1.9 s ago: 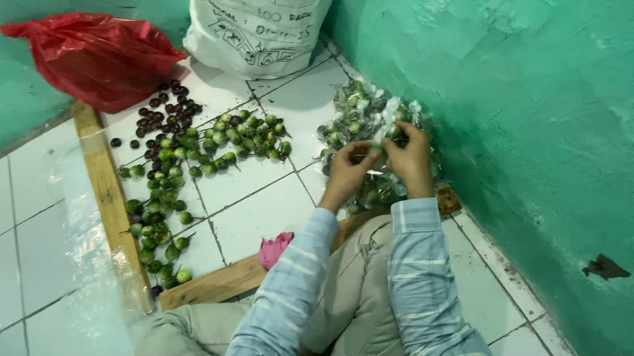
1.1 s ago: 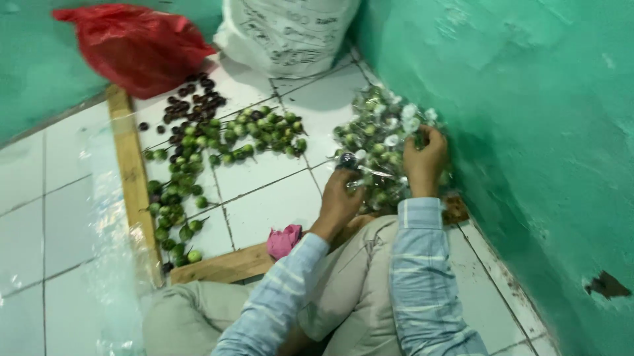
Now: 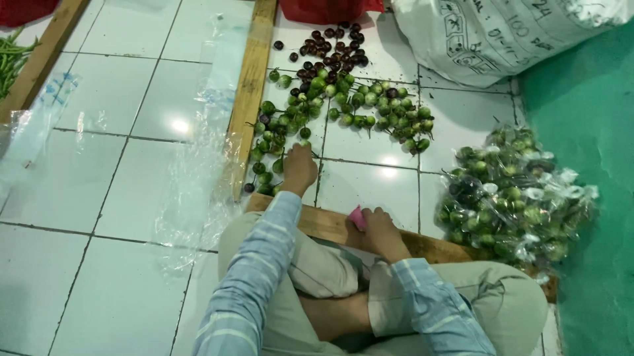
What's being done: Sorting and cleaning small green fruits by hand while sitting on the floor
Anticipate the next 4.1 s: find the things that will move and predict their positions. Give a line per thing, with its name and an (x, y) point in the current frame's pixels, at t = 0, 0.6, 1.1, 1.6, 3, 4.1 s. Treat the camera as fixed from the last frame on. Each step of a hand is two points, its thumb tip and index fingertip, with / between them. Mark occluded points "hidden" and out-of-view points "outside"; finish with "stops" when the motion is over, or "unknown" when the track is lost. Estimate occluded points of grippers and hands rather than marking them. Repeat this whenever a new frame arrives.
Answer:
pink patterned cloth: (358, 219) (395, 179) (385, 188) (380, 201) (380, 200) (395, 190)
small green fruit with stem: (305, 146) (331, 145) (360, 183) hidden hidden hidden
left hand: (308, 162)/(307, 150) (340, 148)/(335, 142) (363, 178)/(365, 188) (358, 186)/(363, 189) (370, 188)/(370, 192) (376, 191)/(377, 196)
right hand: (367, 233)/(366, 213) (398, 179)/(402, 171) (370, 195)/(374, 190) (362, 204)/(372, 177) (374, 189)/(386, 171) (389, 197)/(390, 191)

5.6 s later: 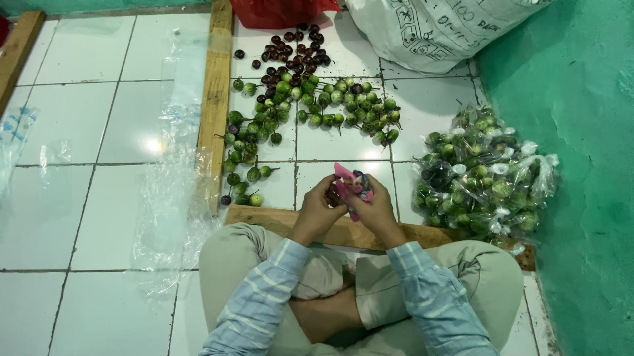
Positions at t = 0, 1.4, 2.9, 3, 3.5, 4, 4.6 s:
pink patterned cloth: (352, 186) (337, 185) (368, 178) (364, 176) (361, 169) (371, 160) (327, 204)
small green fruit with stem: (327, 120) (327, 120) (327, 120) (327, 120) (332, 118) (335, 146) (333, 166)
left hand: (346, 207)/(342, 177) (332, 184)/(337, 186) (328, 175)/(320, 167) (327, 163)/(321, 154) (334, 127)/(335, 123) (327, 137)/(329, 139) (326, 201)/(327, 197)
right hand: (342, 191)/(349, 186) (336, 199)/(339, 176) (360, 179)/(366, 171) (357, 178)/(362, 171) (352, 170)/(358, 163) (370, 154)/(370, 155) (328, 202)/(327, 194)

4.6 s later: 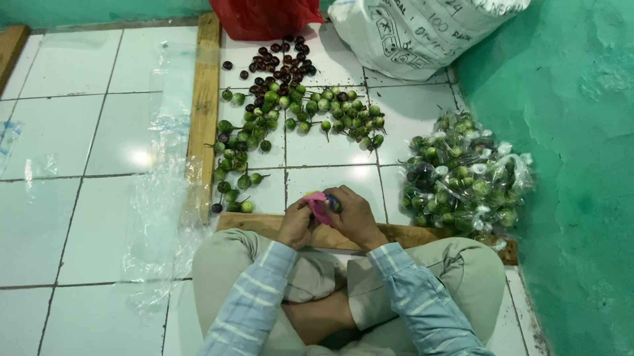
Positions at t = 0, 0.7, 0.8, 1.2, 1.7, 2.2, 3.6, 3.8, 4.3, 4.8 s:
pink patterned cloth: (321, 205) (329, 193) (326, 198) (320, 203) (334, 192) (324, 193) (328, 202) (340, 194) (331, 196) (348, 185)
small green fruit with stem: (325, 168) (321, 194) (321, 194) (318, 194) (314, 195) hidden hidden hidden hidden (330, 197)
left hand: (319, 204)/(320, 199) (324, 187)/(326, 187) (327, 192)/(327, 191) (317, 197)/(319, 198) (311, 190)/(314, 191) (321, 193)/(322, 191) (329, 200)/(330, 190) (327, 196)/(327, 187) stops
right hand: (321, 203)/(320, 196) (314, 209)/(334, 178) (323, 203)/(326, 188) (324, 215)/(325, 206) (339, 202)/(348, 171) (329, 203)/(325, 189) (330, 190)/(331, 196) (340, 182)/(336, 190) (324, 194)/(329, 185) (340, 181)/(348, 167)

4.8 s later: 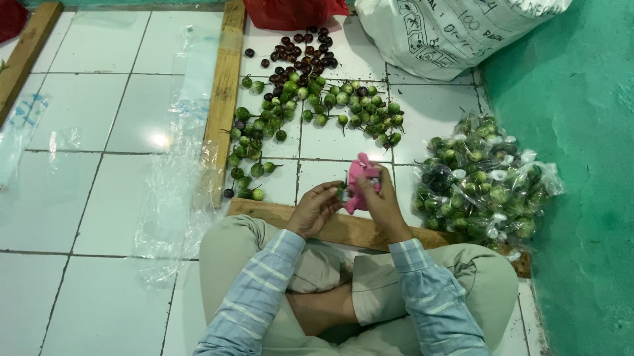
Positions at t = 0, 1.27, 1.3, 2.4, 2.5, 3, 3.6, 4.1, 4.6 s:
pink patterned cloth: (362, 182) (338, 197) (339, 196) (367, 176) (365, 176) (367, 177) (378, 157) (370, 158) (342, 172)
left hand: (337, 190)/(341, 183) (331, 191)/(332, 195) (331, 191)/(333, 195) (346, 198)/(340, 194) (346, 198)/(338, 193) (336, 194)/(339, 187) (328, 134)/(324, 121) (330, 129)/(323, 117) (339, 183)/(338, 179)
right hand: (353, 177)/(362, 164) (334, 200)/(337, 192) (335, 200)/(338, 193) (358, 177)/(365, 169) (355, 178)/(362, 169) (355, 177)/(365, 167) (371, 154)/(376, 151) (361, 157)/(367, 153) (345, 167)/(350, 155)

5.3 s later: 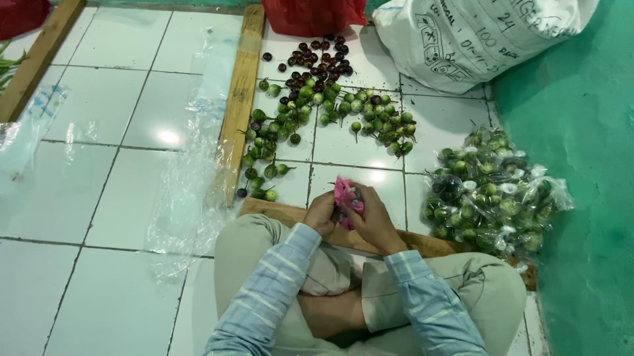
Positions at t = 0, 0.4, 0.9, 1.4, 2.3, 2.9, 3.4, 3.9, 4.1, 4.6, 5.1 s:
pink patterned cloth: (346, 200) (350, 203) (351, 224) (356, 231) (357, 234) (350, 212) (361, 165) (363, 172) (378, 156) (368, 172) (360, 181)
left hand: (346, 195)/(346, 195) (345, 197)/(343, 196) (346, 208)/(344, 205) (342, 217)/(340, 218) (343, 222)/(342, 221) (340, 207)/(341, 207) (352, 171)/(352, 175) (349, 176)/(348, 180) (348, 163)/(351, 168) (354, 163)/(356, 167) (352, 175)/(356, 176)
right hand: (343, 201)/(349, 182) (349, 199)/(350, 198) (343, 217)/(348, 214) (356, 220)/(358, 228) (356, 224)/(359, 228) (347, 212)/(350, 198) (355, 179)/(365, 149) (360, 171)/(359, 173) (374, 151)/(374, 150) (359, 167)/(364, 171) (354, 176)/(360, 179)

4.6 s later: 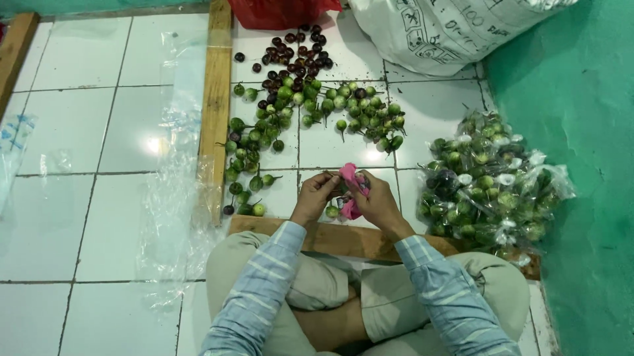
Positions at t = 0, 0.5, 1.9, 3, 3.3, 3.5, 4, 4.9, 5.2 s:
pink patterned cloth: (354, 189) (346, 199) (346, 238) (358, 239) stops
small green fruit with stem: (340, 185) hidden hidden (326, 199) (326, 199) (326, 199) (326, 199) hidden hidden
small empty clear plastic bag: hidden hidden hidden (179, 219) (192, 228) (192, 216) (212, 206) (346, 179) (346, 190)
left hand: (340, 176)/(342, 181) (340, 185)/(344, 186) (335, 190)/(333, 190) (183, 228)/(164, 219) (187, 228)/(187, 223) (177, 228)/(179, 224) (220, 210)/(210, 203) (337, 197)/(338, 195) (332, 187)/(335, 187)
right hand: (343, 184)/(350, 186) (339, 195)/(347, 195) (342, 246)/(358, 226) (181, 237)/(188, 228) (183, 227)/(191, 216) (181, 205)/(208, 194) (228, 196)/(230, 203) (352, 189)/(350, 183) (353, 180)/(346, 178)

